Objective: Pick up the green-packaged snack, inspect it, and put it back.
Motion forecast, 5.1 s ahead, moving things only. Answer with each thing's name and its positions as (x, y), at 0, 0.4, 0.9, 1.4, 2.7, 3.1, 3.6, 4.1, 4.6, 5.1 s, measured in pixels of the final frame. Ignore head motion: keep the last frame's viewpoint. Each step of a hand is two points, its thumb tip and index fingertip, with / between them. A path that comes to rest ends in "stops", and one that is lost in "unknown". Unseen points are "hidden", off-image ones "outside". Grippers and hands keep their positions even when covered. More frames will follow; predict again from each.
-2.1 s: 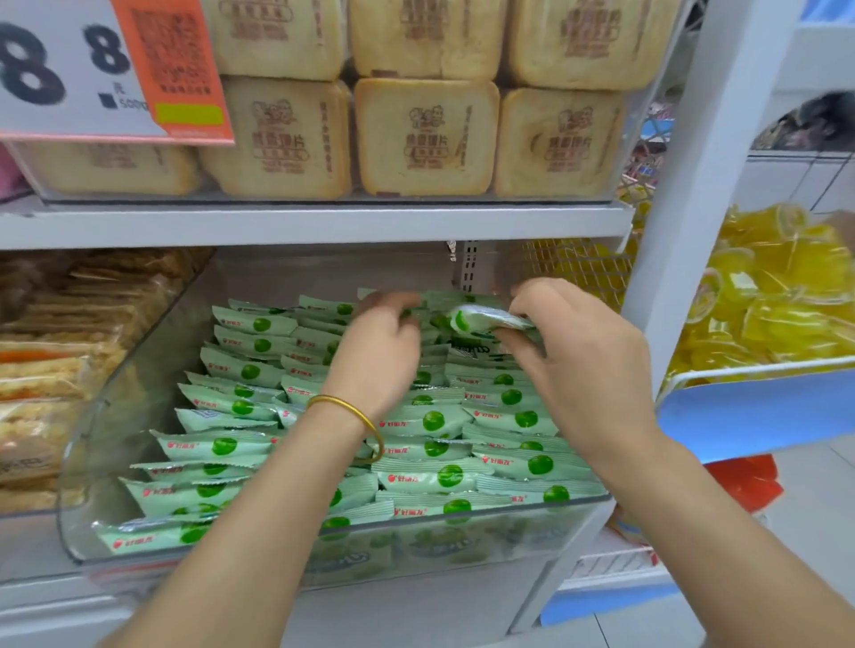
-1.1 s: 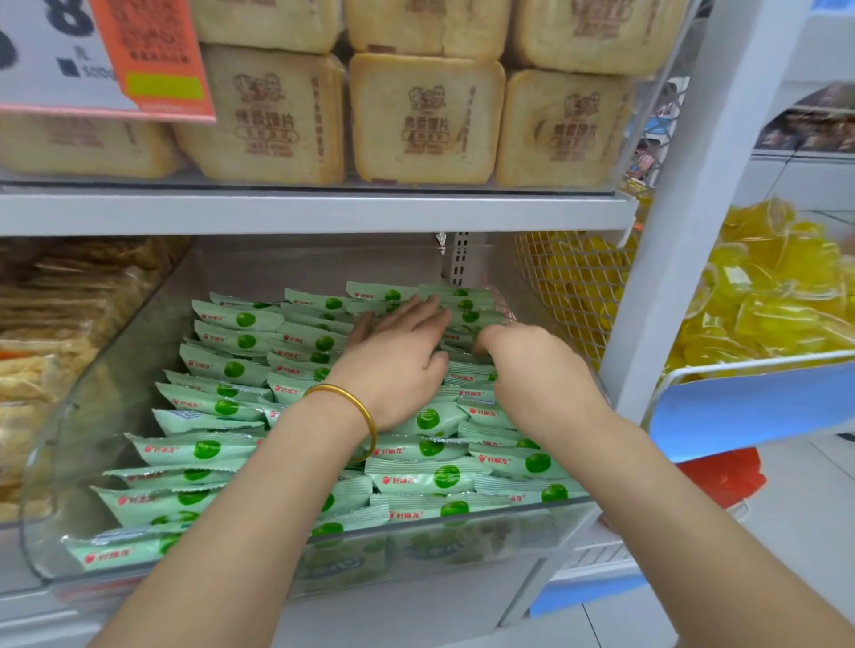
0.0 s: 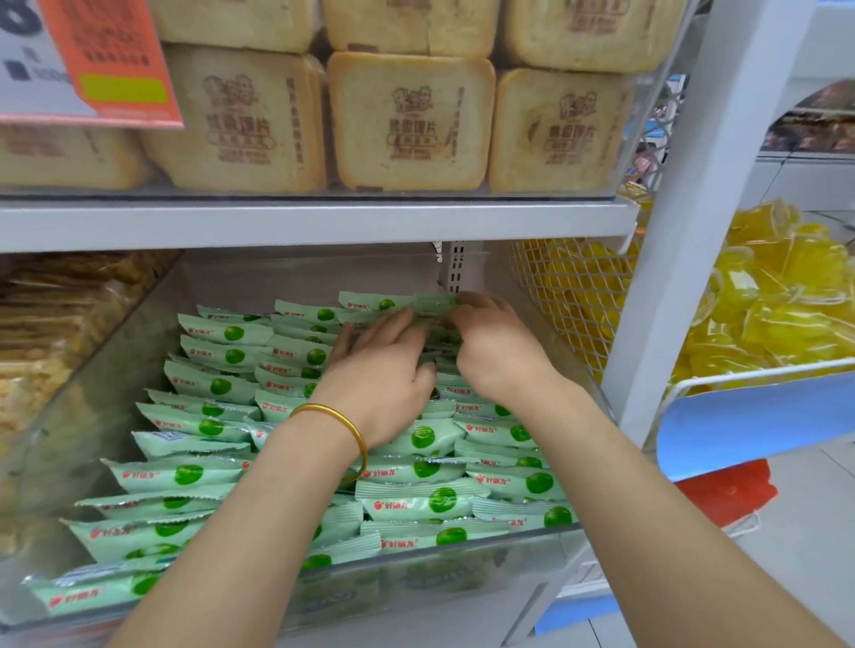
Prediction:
green snack packet: (449, 325) (452, 326) (459, 313) (419, 343) (407, 343) (405, 350) (411, 354) (446, 359) (448, 349) (471, 314)
left hand: (428, 354)/(430, 310) (431, 355)/(427, 311) (448, 332)/(417, 244) (399, 328)/(373, 276) (459, 407)/(400, 283) (396, 378)/(352, 261) (412, 416)/(414, 299) (414, 392)/(425, 313) (402, 370)/(440, 322) (443, 356)/(433, 314)
right hand: (473, 341)/(449, 317) (477, 344)/(465, 324) (524, 359)/(472, 289) (443, 384)/(415, 310) (448, 404)/(423, 354) (440, 369)/(430, 316) (433, 405)/(434, 296) (451, 366)/(472, 322) (465, 362)/(466, 312) (517, 330)/(500, 300)

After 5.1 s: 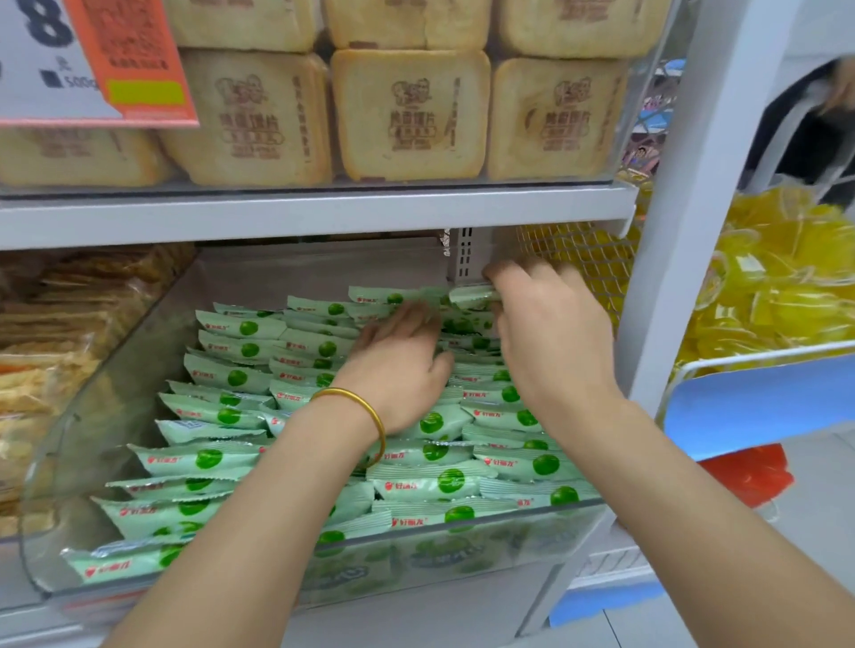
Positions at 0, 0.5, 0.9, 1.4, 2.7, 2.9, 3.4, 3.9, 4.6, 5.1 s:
green snack packet: (477, 303) (456, 323) (456, 310) (456, 310) hidden hidden hidden hidden hidden hidden
green snack packet: hidden hidden hidden hidden (474, 296) (465, 317) (427, 363) (423, 358) (398, 336) (434, 360)
left hand: (450, 345)/(440, 305) (435, 349)/(425, 307) (414, 348)/(414, 305) (412, 328)/(413, 288) (442, 280)/(454, 275) (427, 289)/(444, 284) (418, 416)/(419, 308) (408, 429)/(410, 292) (453, 411)/(416, 278) (416, 427)/(420, 302)
right hand: (522, 317)/(505, 288) (491, 352)/(471, 272) (418, 335)/(438, 305) (442, 333)/(445, 316) (479, 333)/(508, 274) (457, 321)/(467, 303) (451, 335)/(428, 340) (452, 326)/(426, 340) (453, 342)/(418, 305) (462, 346)/(443, 296)

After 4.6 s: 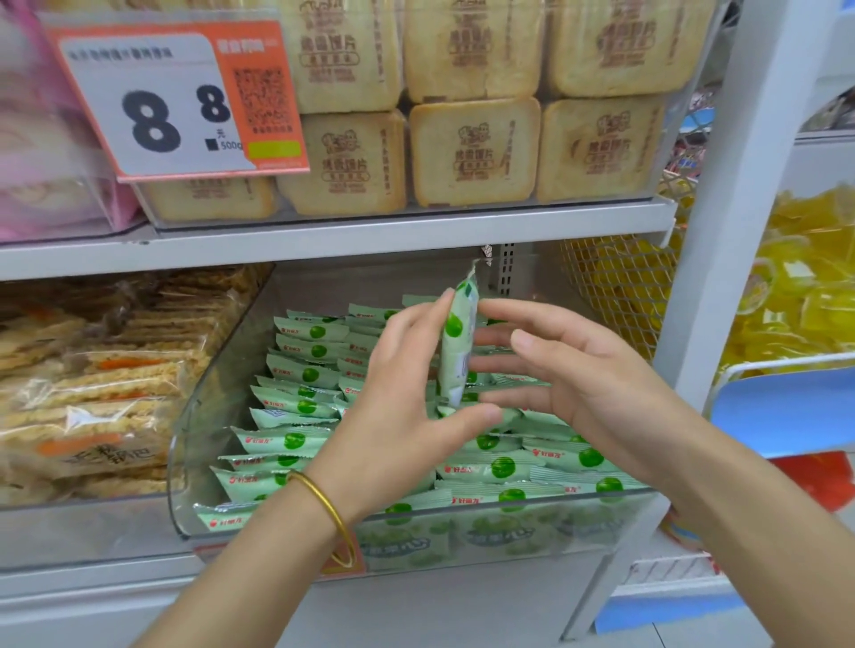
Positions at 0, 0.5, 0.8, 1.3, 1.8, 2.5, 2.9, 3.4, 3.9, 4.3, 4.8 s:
green snack packet: (458, 337) (489, 358) (491, 357) (500, 329) (503, 331) (547, 318) (521, 302) (499, 312) (497, 312) (500, 314) (504, 317)
left hand: (507, 401)/(473, 287) (473, 416)/(478, 307) (471, 417)/(482, 302) (487, 376)/(488, 301) (447, 346)/(482, 309) (493, 342)/(486, 310) (494, 346)/(483, 312) (486, 348)/(481, 312) (481, 346)/(473, 311) (482, 344)/(472, 309) (476, 339)/(469, 305)
right hand: (506, 342)/(475, 311) (514, 346)/(496, 303) (517, 344)/(499, 302) (509, 344)/(517, 297) (528, 335)/(515, 300) (587, 327)/(564, 297) (561, 300)/(539, 281) (539, 321)/(519, 281) (538, 322)/(523, 306) (543, 342)/(517, 318) (481, 326)/(486, 316)

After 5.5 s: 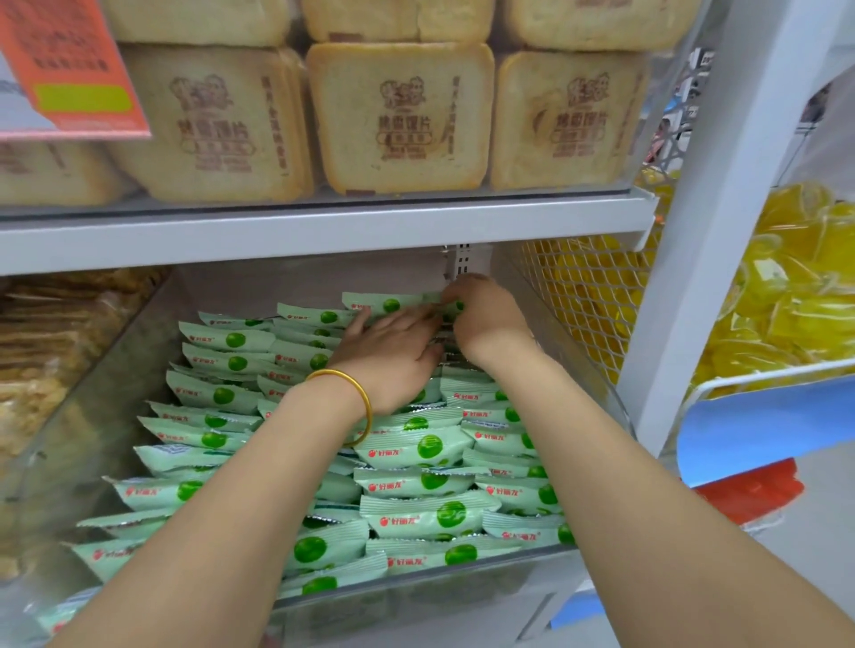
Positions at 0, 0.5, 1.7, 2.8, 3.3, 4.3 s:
green snack packet: (452, 307) (453, 291) (418, 365) (416, 367) (375, 354) (404, 359)
left hand: (440, 335)/(446, 305) (440, 332)/(443, 309) (395, 412)/(392, 295) (382, 425)/(383, 330) (405, 413)/(395, 308) (402, 434)/(405, 315)
right hand: (479, 311)/(448, 289) (480, 310)/(452, 273) (433, 413)/(427, 300) (447, 413)/(438, 297) (436, 437)/(421, 363) (442, 420)/(437, 299)

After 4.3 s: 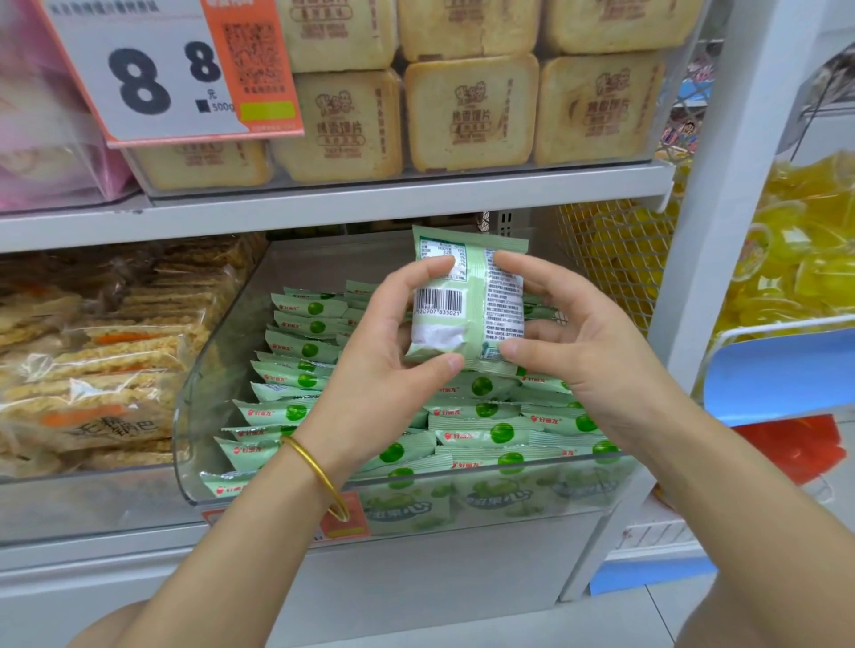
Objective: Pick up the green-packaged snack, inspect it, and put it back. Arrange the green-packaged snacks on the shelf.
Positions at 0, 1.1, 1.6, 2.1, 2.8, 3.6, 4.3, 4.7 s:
green snack packet: (468, 298) (471, 298) (470, 299) (475, 295) (477, 300) (497, 267) (505, 276) (505, 276)
left hand: (464, 359)/(469, 261) (443, 353)/(459, 259) (439, 347)/(454, 256) (494, 347)/(462, 257) (417, 330)/(461, 274) (463, 298)/(460, 271) (505, 294)/(496, 265) (534, 313)/(527, 289)
right hand: (495, 351)/(493, 251) (496, 345)/(496, 248) (496, 345)/(496, 249) (505, 335)/(485, 272) (506, 329)/(513, 307) (536, 263)/(518, 258) (563, 348)/(535, 304) (570, 338)/(546, 292)

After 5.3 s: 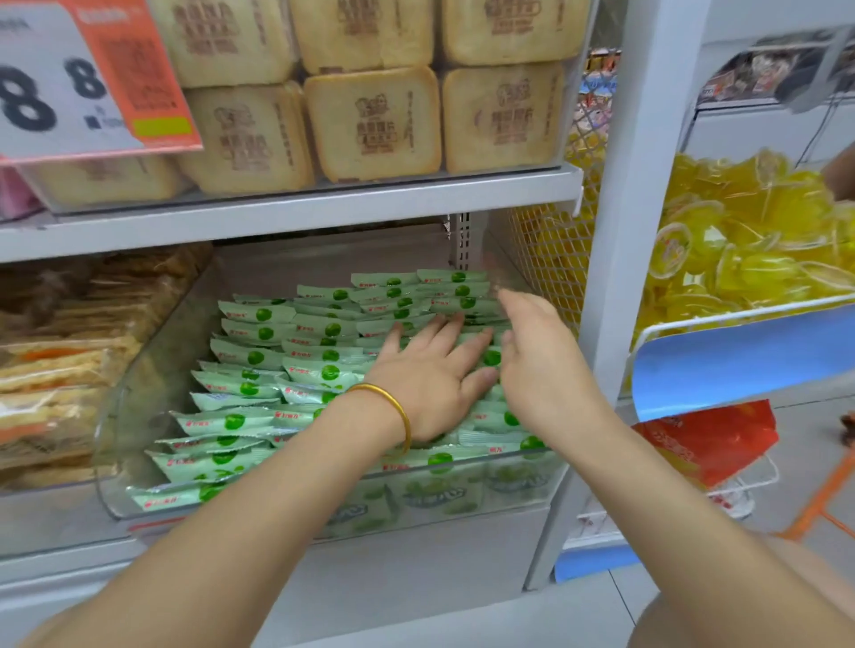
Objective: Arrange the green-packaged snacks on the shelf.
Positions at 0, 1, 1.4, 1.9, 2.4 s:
clear plastic bin of green snacks: (358, 383) (358, 383) (358, 383) (365, 385) (364, 357)
left hand: (488, 365)/(488, 323) (427, 381)/(417, 329) (398, 395)/(391, 331) (351, 492)/(344, 390) (345, 438)/(332, 350)
right hand: (512, 333)/(496, 281) (430, 350)/(449, 317) (417, 362)/(414, 330) (371, 493)/(384, 477) (363, 427)/(381, 424)

